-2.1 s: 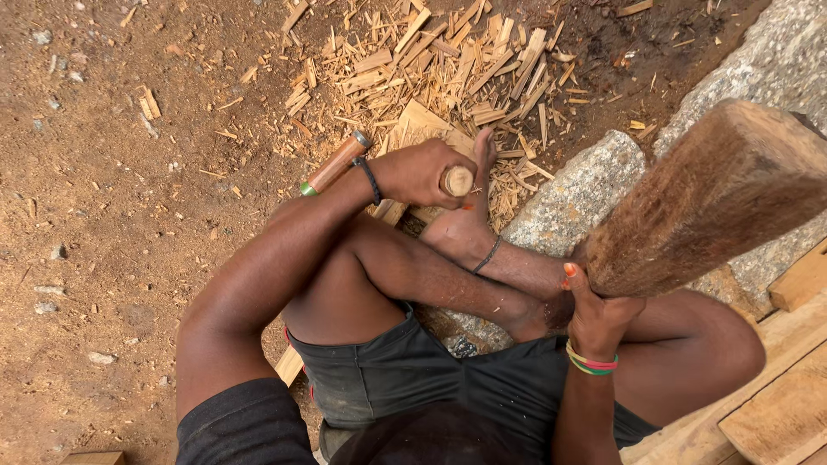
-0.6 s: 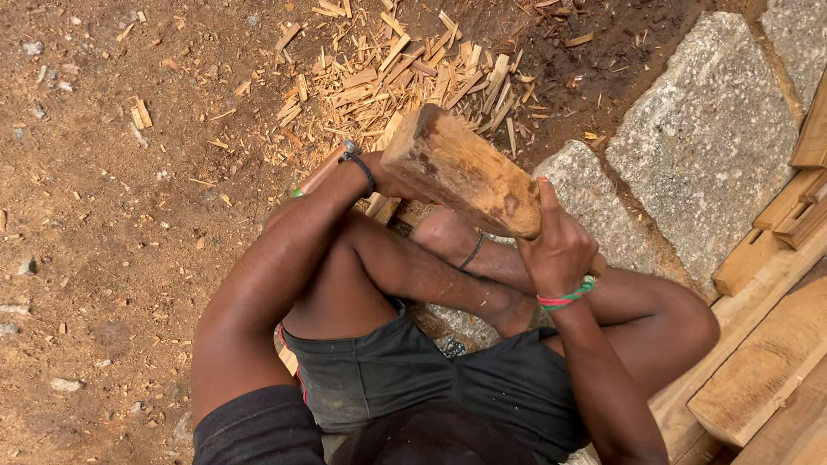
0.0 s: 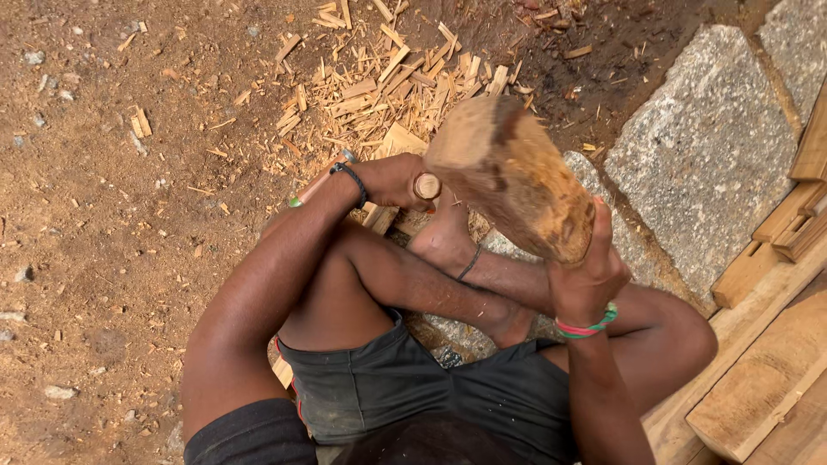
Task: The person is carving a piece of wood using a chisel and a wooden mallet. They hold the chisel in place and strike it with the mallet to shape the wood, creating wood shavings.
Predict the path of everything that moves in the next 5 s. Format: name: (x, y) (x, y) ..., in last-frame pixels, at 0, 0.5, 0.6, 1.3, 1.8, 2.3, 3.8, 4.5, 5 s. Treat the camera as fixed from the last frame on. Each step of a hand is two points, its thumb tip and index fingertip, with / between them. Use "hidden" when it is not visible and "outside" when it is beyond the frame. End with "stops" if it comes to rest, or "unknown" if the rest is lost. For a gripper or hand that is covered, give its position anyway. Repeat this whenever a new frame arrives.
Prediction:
wooden mallet: (519, 183) (502, 206) (535, 203) (538, 209) (558, 219) (538, 213) (539, 207) (533, 207) (533, 204)
wide chisel with wooden handle: (425, 189) (434, 188) (410, 169) (404, 174) (379, 189) (374, 152) (427, 161) (412, 158) (417, 152)
left hand: (426, 213)/(438, 195) (445, 208)/(450, 188) (443, 192)/(435, 169) (445, 172)/(415, 149) (425, 172)/(386, 174) (402, 138)/(378, 139) (449, 159)/(436, 159) (440, 149)/(429, 153) (446, 147)/(434, 151)
right hand: (543, 235)/(594, 204) (509, 261)/(549, 215) (505, 264)/(538, 240) (498, 260)/(506, 262) (514, 257)/(518, 256) (502, 255)/(505, 253) (500, 253)/(504, 251) (496, 255)/(500, 249) (493, 254)/(497, 251)

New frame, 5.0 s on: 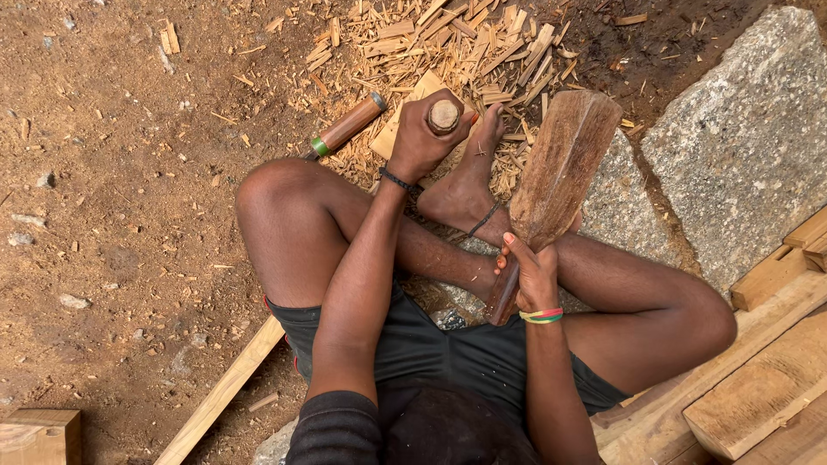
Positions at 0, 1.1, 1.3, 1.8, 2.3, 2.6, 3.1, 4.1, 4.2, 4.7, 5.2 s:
wooden mallet: (556, 187) (547, 186) (542, 189) (528, 189) (566, 175) (665, 122) (481, 131) (563, 134) (571, 126) (602, 106) (643, 104)
left hand: (474, 117)/(460, 119) (476, 118)/(464, 118) (479, 121)/(465, 121) (481, 116)/(465, 115) (478, 122)/(462, 122) (476, 121)/(459, 122) (448, 148)/(446, 134) (480, 124)/(465, 117) (481, 119)/(461, 118) (477, 110)/(459, 111) (470, 113)/(453, 117)
right hand: (508, 234)/(511, 232) (500, 238)/(507, 234) (498, 241)/(510, 236) (492, 245)/(515, 233) (517, 239)/(542, 227) (571, 203)/(632, 179) (544, 203)/(575, 126) (575, 217)/(641, 155) (580, 208)/(651, 151) (594, 177)/(687, 119) (611, 172)/(710, 117)

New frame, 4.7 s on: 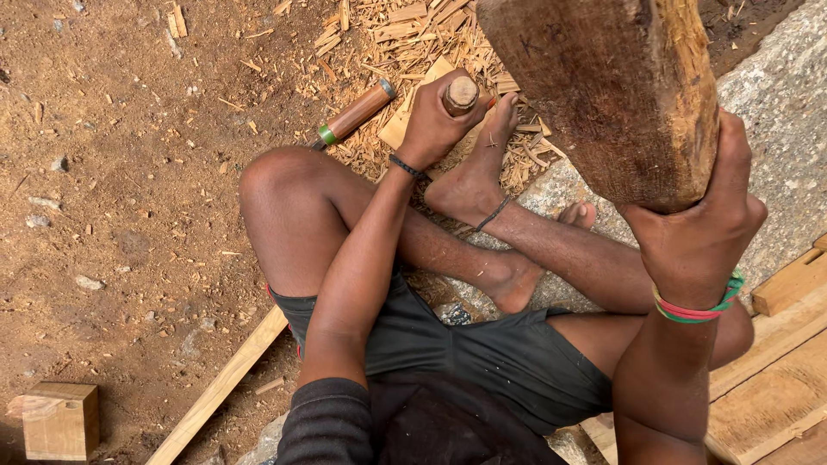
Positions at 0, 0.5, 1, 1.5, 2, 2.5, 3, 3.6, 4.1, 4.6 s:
wooden mallet: (620, 97) (665, 95) (526, 99) (520, 101) (514, 100) (509, 121) (489, 121) (545, 93) (551, 110) (542, 94)
wide chisel with wooden handle: (459, 96) (446, 99) hidden hidden hidden hidden hidden (470, 144) (425, 79) (511, 134)
left hand: (490, 100)/(471, 101) (483, 103)/(465, 107) (471, 107)/(467, 88) (476, 114)/(469, 98) (474, 113)/(465, 109) (470, 124)/(464, 109) (467, 131)/(459, 116) (483, 144)/(475, 138) (482, 93)/(469, 89) (556, 143)/(546, 125)
right hand: (610, 173)/(714, 112) (628, 168)/(740, 111) (588, 151)/(635, 64) (590, 151)/(616, 67) (580, 145)/(624, 73) (572, 158)/(621, 96) (541, 180)/(579, 112) (545, 168)/(584, 124) (575, 144)/(588, 138) (520, 144)/(532, 112)

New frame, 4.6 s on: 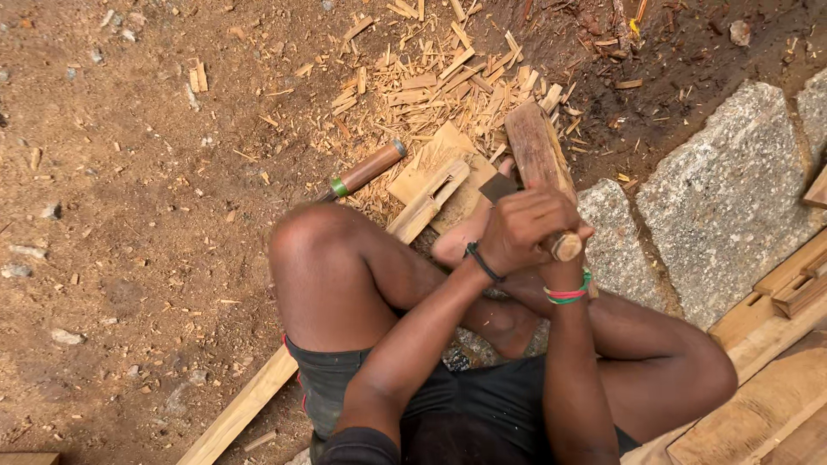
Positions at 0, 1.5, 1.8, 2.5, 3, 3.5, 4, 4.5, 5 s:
wide chisel with wooden handle: (532, 220) (493, 194) (464, 156) (445, 176) (441, 181) (453, 187) (478, 194) (485, 202) (472, 200)
left hand: (572, 229)/(566, 216) (544, 192)/(528, 185) (503, 149)/(489, 153) (478, 164)/(467, 171) (478, 168)/(466, 174) (483, 174)/(471, 179) (512, 187)/(494, 187) (511, 194)/(497, 180) (504, 196)/(488, 187)
right hand: (528, 219)/(538, 192) (493, 204)/(499, 187) (533, 150)/(541, 135) (547, 163)/(573, 108) (555, 151)/(581, 91) (573, 151)/(605, 91) (515, 156)/(542, 74) (457, 166)/(493, 167) (434, 148)/(470, 162)

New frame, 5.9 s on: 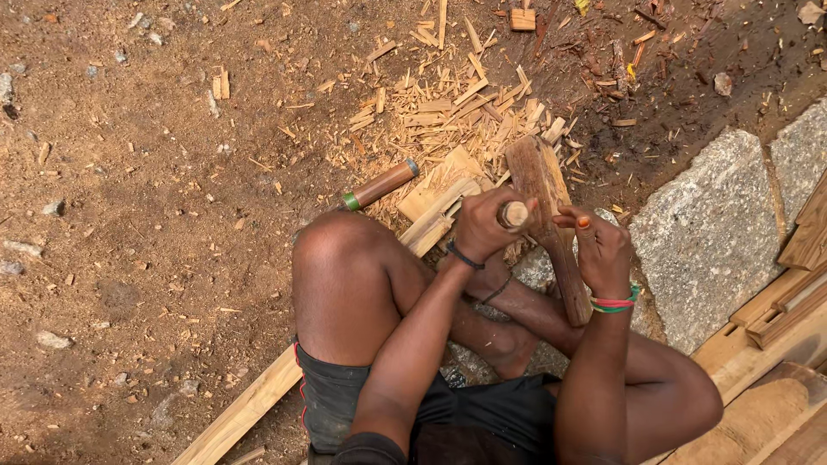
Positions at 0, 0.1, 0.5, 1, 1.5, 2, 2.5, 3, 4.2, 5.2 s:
wooden mallet: (545, 209) (545, 209) (543, 194) (534, 205) (535, 195) (649, 146) (601, 154) (617, 159) (544, 199) (561, 146)
wide chisel with wooden handle: (507, 214) (486, 196) (452, 154) (464, 187) (469, 189) (470, 178) (478, 183) (477, 179) (463, 190) (509, 216)
left hand: (534, 203)/(518, 206) (514, 186)/(499, 186) (489, 157)/(480, 160) (494, 185)/(484, 183) (497, 184)/(487, 183) (498, 183)/(487, 180) (502, 194)/(490, 189) (502, 189)/(490, 183) (504, 191)/(476, 167) (559, 212)/(542, 209)
right hand: (577, 213)/(563, 208) (579, 210)/(567, 209) (562, 238)/(566, 239) (542, 233)/(533, 236) (527, 240)/(536, 223) (587, 227)/(661, 190) (594, 242)/(678, 202) (593, 250)/(683, 208) (540, 264)/(578, 218) (555, 187)/(561, 172)

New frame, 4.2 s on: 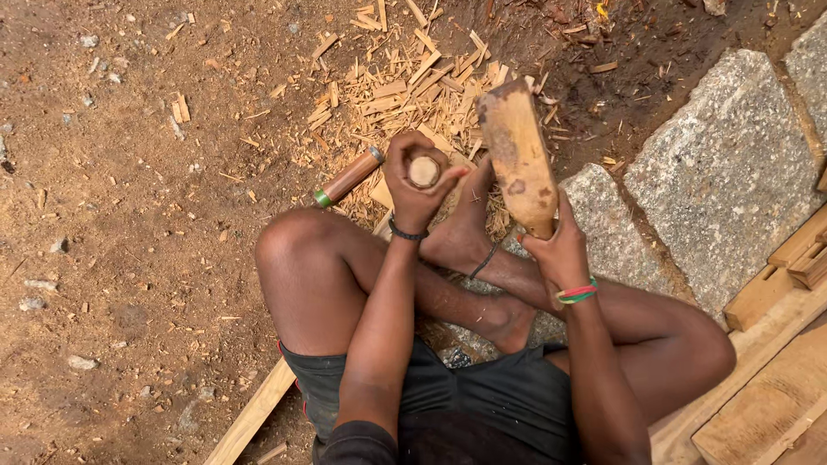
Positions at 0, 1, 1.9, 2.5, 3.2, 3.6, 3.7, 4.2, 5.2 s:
wooden mallet: (523, 168) (518, 109) stops
wide chisel with wooden handle: (423, 173) (474, 193) (468, 188) (468, 195) (469, 175) (458, 197) (462, 203) (460, 195) (450, 188)
left hand: (465, 168)/(432, 147) (523, 182)/(505, 182) (501, 174)/(486, 171) (501, 180)/(488, 174) (506, 175)/(491, 160) (506, 217)/(498, 194) (510, 216)/(504, 201) (516, 209)/(506, 200) (520, 191)/(501, 174)
right hand: (526, 237)/(561, 184) (519, 156)/(523, 139) (481, 124)/(505, 94) (465, 110)/(478, 124) (432, 161)/(452, 159) (469, 191)/(473, 189) (472, 194)/(475, 189) (447, 187)/(462, 177) (413, 159)/(441, 160)

